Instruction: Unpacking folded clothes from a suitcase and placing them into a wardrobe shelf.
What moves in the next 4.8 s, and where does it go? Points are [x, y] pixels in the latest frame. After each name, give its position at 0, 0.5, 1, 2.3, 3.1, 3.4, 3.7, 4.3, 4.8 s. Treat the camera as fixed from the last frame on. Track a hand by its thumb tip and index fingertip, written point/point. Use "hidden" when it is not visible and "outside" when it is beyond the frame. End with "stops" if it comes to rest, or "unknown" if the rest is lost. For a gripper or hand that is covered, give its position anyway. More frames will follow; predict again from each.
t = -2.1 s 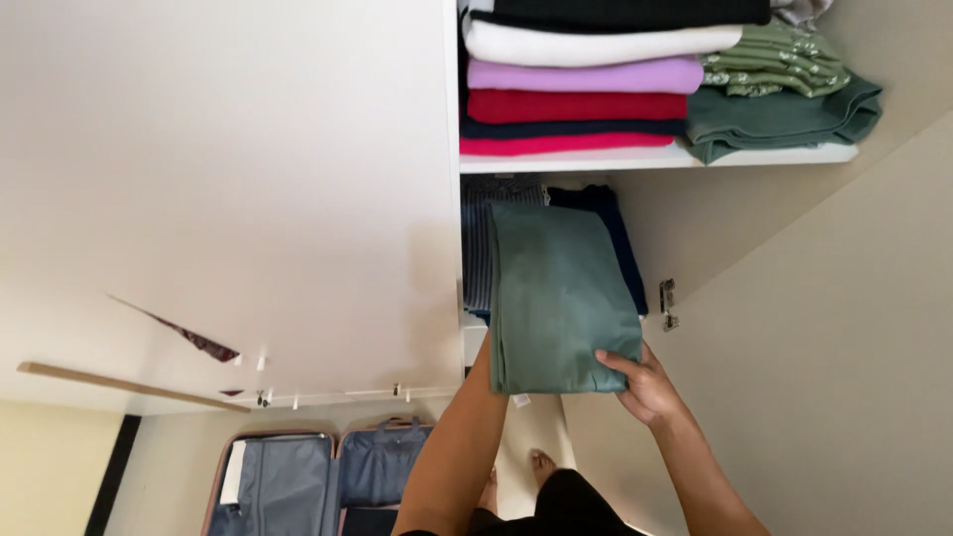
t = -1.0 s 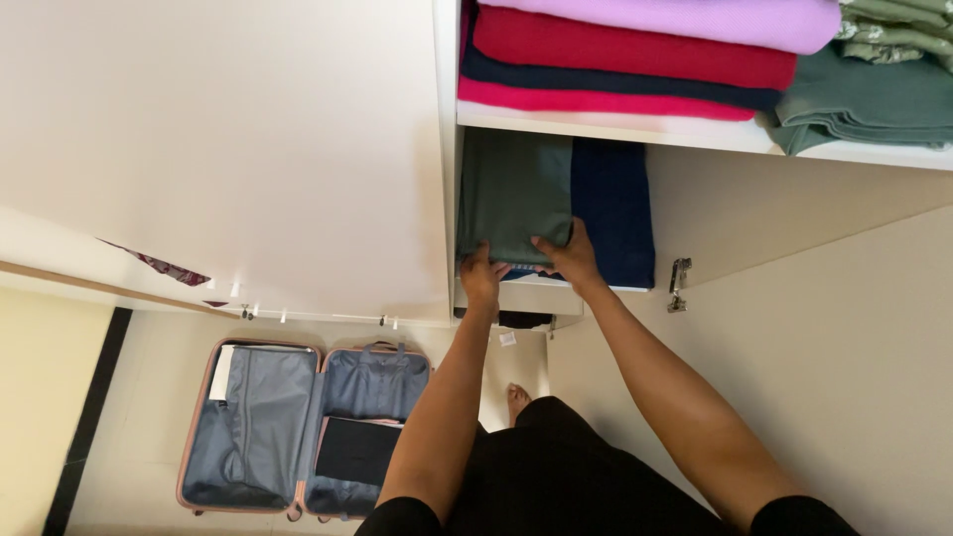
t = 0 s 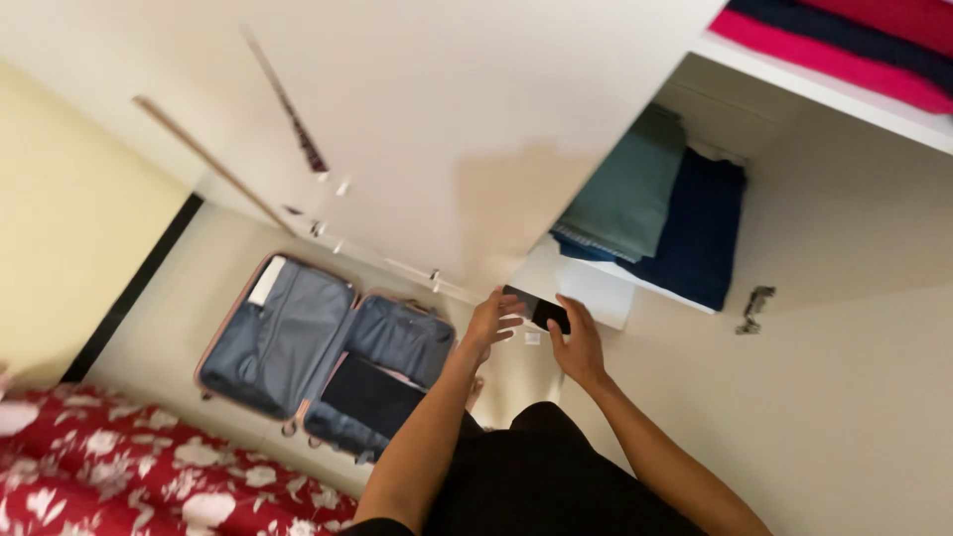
left hand: [495, 289]/[512, 297] [312, 518]/[314, 507] outside [386, 422]/[380, 415] [401, 416]/[398, 408] [438, 405]/[437, 395] [428, 401]/[428, 392] [349, 383]/[351, 372] [348, 376]/[354, 365]
right hand: [549, 323]/[557, 298] [440, 387]/[431, 395] [418, 445]/[422, 443] [356, 389]/[344, 385] [362, 388]/[357, 384] [359, 390]/[355, 385] [348, 390]/[346, 381] [390, 392]/[385, 382] [407, 398]/[403, 389]

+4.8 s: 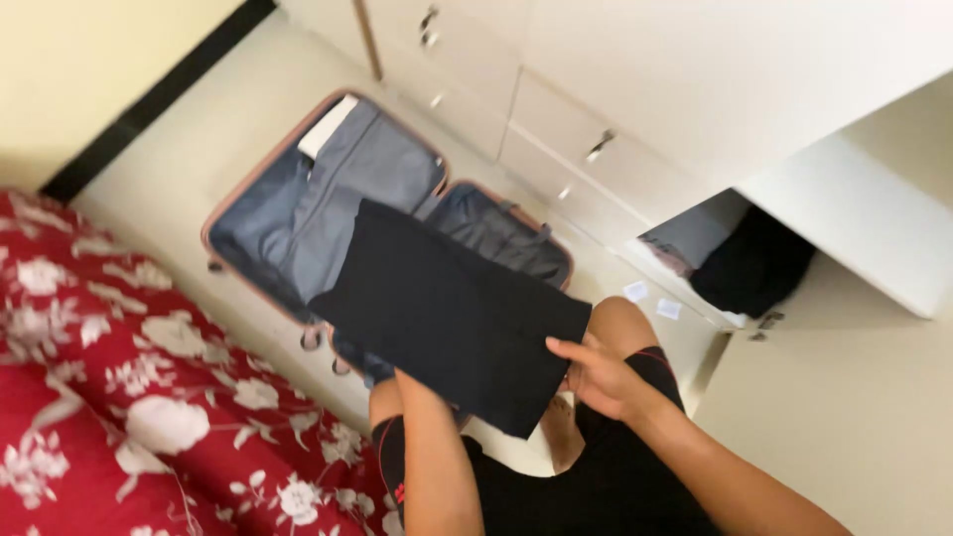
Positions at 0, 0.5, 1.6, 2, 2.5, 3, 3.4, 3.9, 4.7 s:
folded black garment: [450, 313] hidden hidden hidden outside outside hidden hidden hidden
left hand: [421, 281]/[433, 269] [767, 187]/[772, 188] unknown
right hand: [553, 342]/[537, 325] outside unknown

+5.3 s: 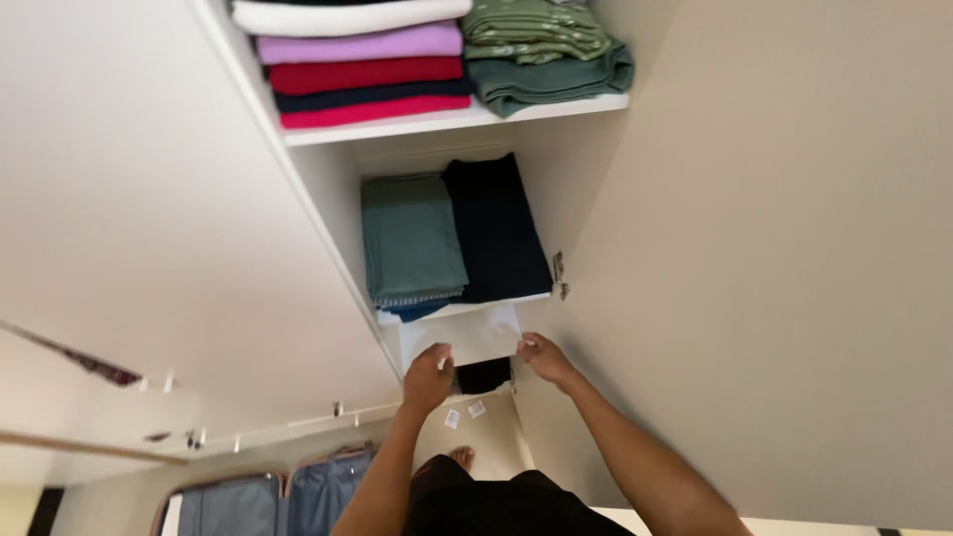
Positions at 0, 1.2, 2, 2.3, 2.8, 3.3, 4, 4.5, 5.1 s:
folded white striped garment: [354, 512] [354, 512] [354, 512] [354, 512] [370, 512] [365, 508] outside [343, 524] [310, 532]
left hand: [449, 359]/[449, 347] outside [358, 529]/outside [372, 530]/outside [374, 530]/[366, 535] [361, 528]/outside [352, 504]/[355, 492] [342, 517]/[345, 505] outside/[281, 526]
right hand: [519, 346]/[517, 337] outside/[351, 533] [331, 514]/[323, 508] [326, 518]/[309, 514] [327, 519]/[307, 519] [320, 520]/[312, 518] [287, 531]/[278, 525] [356, 533]/[348, 525] [353, 529]/[354, 526]

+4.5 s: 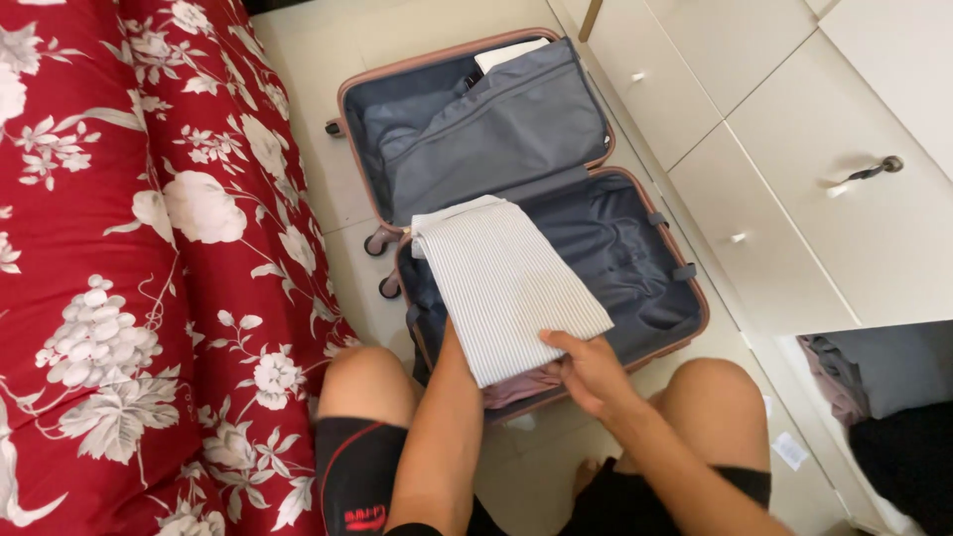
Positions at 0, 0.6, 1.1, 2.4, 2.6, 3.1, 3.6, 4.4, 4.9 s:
folded white striped garment: [506, 290] [537, 235] hidden hidden hidden hidden hidden hidden hidden
left hand: [508, 283]/[522, 280] [482, 190]/[505, 183] unknown
right hand: [547, 331]/[545, 307] [588, 334]/[578, 328] unknown

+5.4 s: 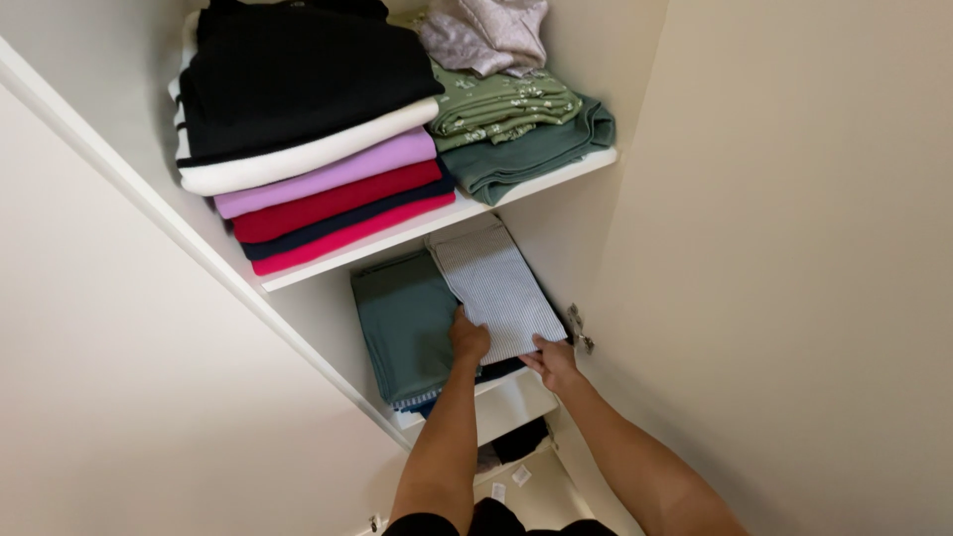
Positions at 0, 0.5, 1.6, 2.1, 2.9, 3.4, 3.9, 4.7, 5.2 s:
folded white striped garment: [494, 292] [495, 289] [467, 314] stops
left hand: [481, 325]/[460, 305] [484, 333]/[458, 305] [494, 386]/[492, 349] [436, 364]/[401, 342] [426, 429]/[410, 414] [323, 150]/[274, 52] [356, 160]/[332, 103] [358, 164]/[351, 72] [345, 346]/[325, 286]
right hand: [535, 338]/[533, 340] [539, 334]/[536, 341] [493, 302]/[498, 278] [451, 338]/[451, 306] [484, 414]/[484, 392] [338, 157]/[325, 96] [338, 92]/[328, 75] [378, 285]/[360, 247] [398, 326]/[385, 275]

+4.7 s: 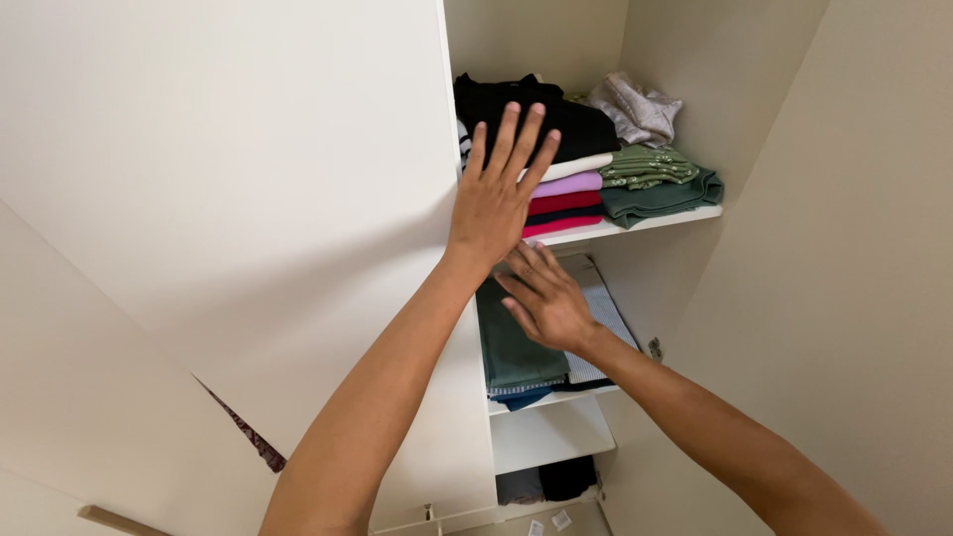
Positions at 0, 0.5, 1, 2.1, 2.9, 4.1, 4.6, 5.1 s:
left hand: [523, 194]/[544, 127] [484, 338]/[482, 285] outside outside outside outside outside outside
right hand: [510, 295]/[505, 260] [525, 331]/[525, 285] outside outside outside outside outside outside

